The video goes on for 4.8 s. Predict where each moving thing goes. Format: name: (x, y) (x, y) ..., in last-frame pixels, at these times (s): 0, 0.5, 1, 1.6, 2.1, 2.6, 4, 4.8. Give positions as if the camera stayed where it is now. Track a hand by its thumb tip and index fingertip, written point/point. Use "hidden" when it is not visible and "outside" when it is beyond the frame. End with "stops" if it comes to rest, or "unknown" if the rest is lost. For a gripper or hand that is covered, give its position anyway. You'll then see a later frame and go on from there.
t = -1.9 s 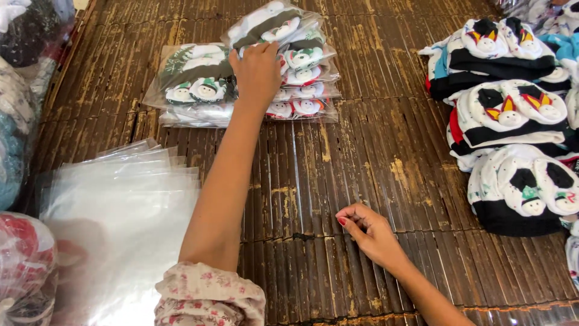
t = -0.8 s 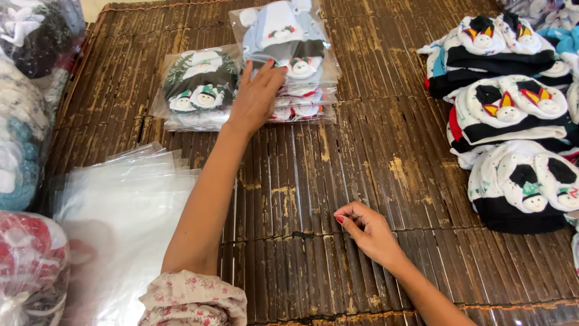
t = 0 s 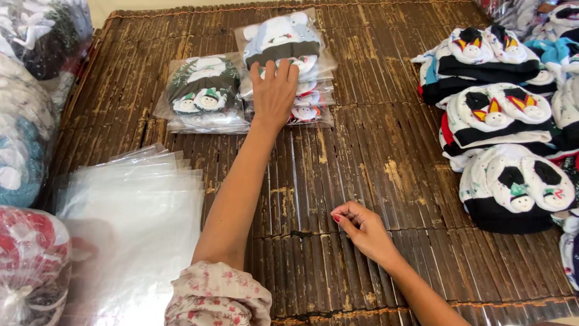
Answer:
bagged light blue baby hat set: (282, 44) (288, 52) (281, 58) stops
white baby hat with ears and black brim: (508, 190) (508, 190) (508, 190) (506, 186) (349, 213) (310, 225) (318, 220) (320, 211)
white bootie with green-hatted snowman: (513, 186) (513, 186) (513, 186) (511, 179) (330, 223) (294, 238) (300, 233) (300, 233)
white bootie with red-hatted snowman: (549, 184) (549, 184) (549, 184) (548, 179) (371, 217) (333, 224) (372, 212) (380, 217)
left hand: (285, 78)/(288, 74) (292, 90)/(291, 93) (302, 124)/(307, 91) (281, 232)/(289, 224) (307, 211)/(318, 212) (295, 222)/(284, 195) (283, 205)/(272, 186) (297, 194)/(291, 163)
right hand: (339, 221)/(333, 217) (337, 219)/(333, 217) (401, 214)/(405, 190) (506, 199)/(512, 190) (339, 247)/(337, 236) (336, 227)/(339, 216) (369, 197)/(370, 193) (332, 191)/(336, 187)

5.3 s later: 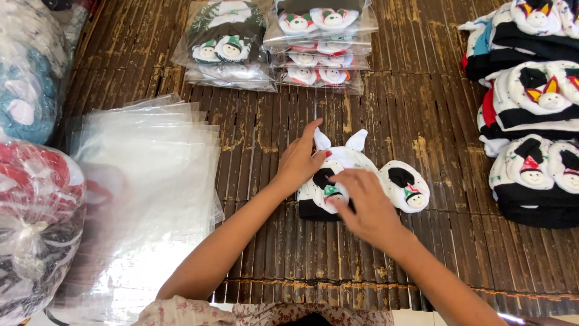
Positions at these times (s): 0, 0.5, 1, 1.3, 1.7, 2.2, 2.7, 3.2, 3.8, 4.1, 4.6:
white bootie with green-hatted snowman: (328, 187) (323, 190) (325, 193) (325, 193) (325, 193) (325, 193) (325, 193) (325, 193) (323, 192) (337, 181) (360, 168)
left hand: (326, 153)/(318, 120) (317, 151)/(320, 125) (331, 150)/(331, 140) (344, 158)/(337, 151) (343, 156)/(339, 151) (331, 160)/(333, 152) (335, 185)/(330, 161) (328, 174)/(332, 163) (314, 160)/(314, 155) (311, 150)/(303, 137) (317, 206)/(320, 198)
right hand: (330, 196)/(330, 179) (318, 221)/(311, 197) (346, 222)/(345, 208) (347, 226)/(342, 215) (341, 232)/(343, 223) (365, 165)/(368, 163) (346, 176)/(345, 167) (356, 168)/(348, 164) (311, 225)/(314, 189) (343, 191)/(335, 182) (368, 166)/(367, 166)

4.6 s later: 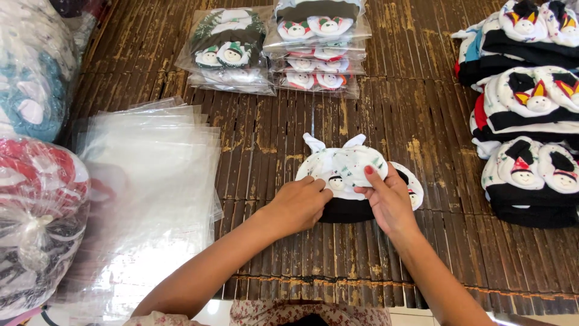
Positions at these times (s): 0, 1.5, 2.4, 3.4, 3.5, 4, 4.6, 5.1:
white bootie with green-hatted snowman: (360, 167) (317, 215) (314, 216) (315, 217) (316, 216) (315, 216) (317, 221) (317, 221)
left hand: (318, 205)/(321, 198) (307, 215)/(317, 199) (303, 211)/(308, 204) (298, 217)/(301, 212) (298, 216)/(302, 212) (300, 215)/(301, 215) (340, 205)/(343, 202) (342, 202)/(347, 201)
right hand: (368, 166)/(367, 166) (320, 236)/(333, 211) (318, 226)/(323, 219) (336, 209)/(332, 203) (328, 212)/(324, 203) (321, 202)/(322, 201) (403, 214)/(397, 191) (418, 190)/(420, 177)

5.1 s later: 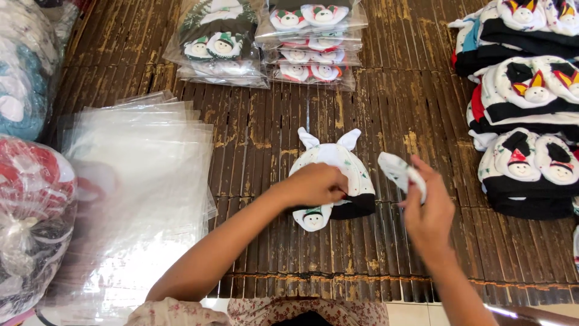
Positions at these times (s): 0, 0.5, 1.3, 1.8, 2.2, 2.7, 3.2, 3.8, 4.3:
white baby hat with ears and black brim: (332, 179) (330, 179) (330, 175) (328, 177) (329, 177) (329, 178) (339, 162) stops
white bootie with green-hatted snowman: (312, 216) (312, 216) (312, 216) (312, 216) (312, 216) (312, 216) (321, 198) stops
white bootie with red-hatted snowman: (402, 176) (344, 208) (350, 213) (347, 216) (347, 217) (348, 217) (357, 199) hidden hidden
left hand: (336, 197)/(341, 195) (341, 188)/(343, 186) (334, 206)/(337, 198) (332, 208)/(344, 197) (336, 209)/(343, 202) (302, 187)/(290, 155) (313, 171)/(318, 149) (310, 196)/(313, 180) (302, 191)/(305, 192)
right hand: (412, 184)/(414, 171) (342, 229)/(326, 211) (366, 216)/(364, 213) (351, 222)/(356, 214) (357, 222)/(358, 215) (355, 191)/(365, 174) (365, 176)/(360, 165) (326, 198)/(332, 191) (329, 202)/(328, 198)

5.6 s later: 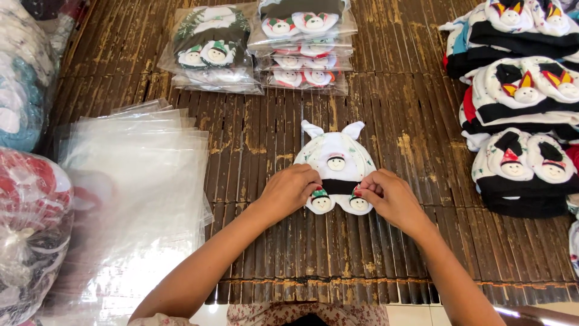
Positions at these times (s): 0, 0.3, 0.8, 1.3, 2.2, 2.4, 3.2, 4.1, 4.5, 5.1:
clear plastic bag: hidden hidden hidden hidden hidden hidden (151, 229) (301, 143) (322, 131) (313, 122)
left hand: (313, 186)/(315, 185) (314, 182)/(315, 181) (317, 190)/(314, 188) (294, 177)/(295, 167) (305, 180)/(311, 174) (299, 183)/(305, 174) (153, 212)/(148, 201) (343, 196)/(336, 145) (310, 162)/(313, 155) (311, 174)/(311, 170)
right hand: (362, 195)/(364, 192) (358, 192)/(362, 191) (360, 192)/(361, 192) (382, 178)/(384, 175) (360, 180)/(353, 174) (356, 185)/(353, 173) (385, 167)/(378, 165) (335, 157)/(328, 167) (394, 128)/(352, 147) (337, 173)/(358, 167)

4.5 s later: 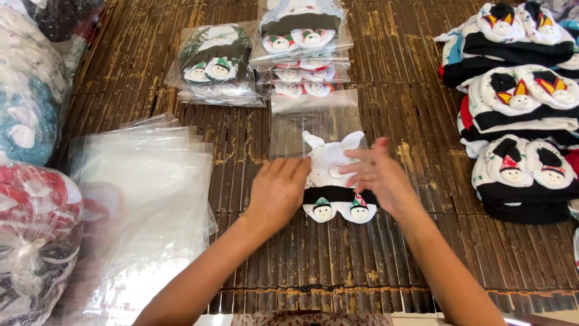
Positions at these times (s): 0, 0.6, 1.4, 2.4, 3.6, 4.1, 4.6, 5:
white baby hat with ears and black brim: (337, 175) (333, 172) (379, 237) (343, 214) (347, 209) (343, 210) (348, 209) (345, 206)
white bootie with green-hatted snowman: (320, 210) (318, 209) (368, 276) (337, 250) stops
white bootie with red-hatted snowman: (358, 210) (354, 210) (417, 278) hidden (367, 242) (367, 242) (374, 240) (371, 233)
clear plastic bag: (317, 138) (308, 129) (317, 150) (304, 149) (311, 151) (316, 155) stops
left hand: (306, 169)/(308, 162) (307, 180)/(307, 176) (328, 193)/(331, 192) (329, 173)/(339, 168) (348, 191)/(361, 182) (345, 190)/(347, 175) (343, 208)/(349, 180) (343, 205)/(354, 180)
right hand: (387, 134)/(347, 153) (333, 178)/(354, 172) (401, 243)/(391, 214) (330, 214)/(318, 192) (321, 216)/(317, 184) (364, 221)/(357, 202) (372, 216)/(378, 206) (364, 217)/(363, 207)

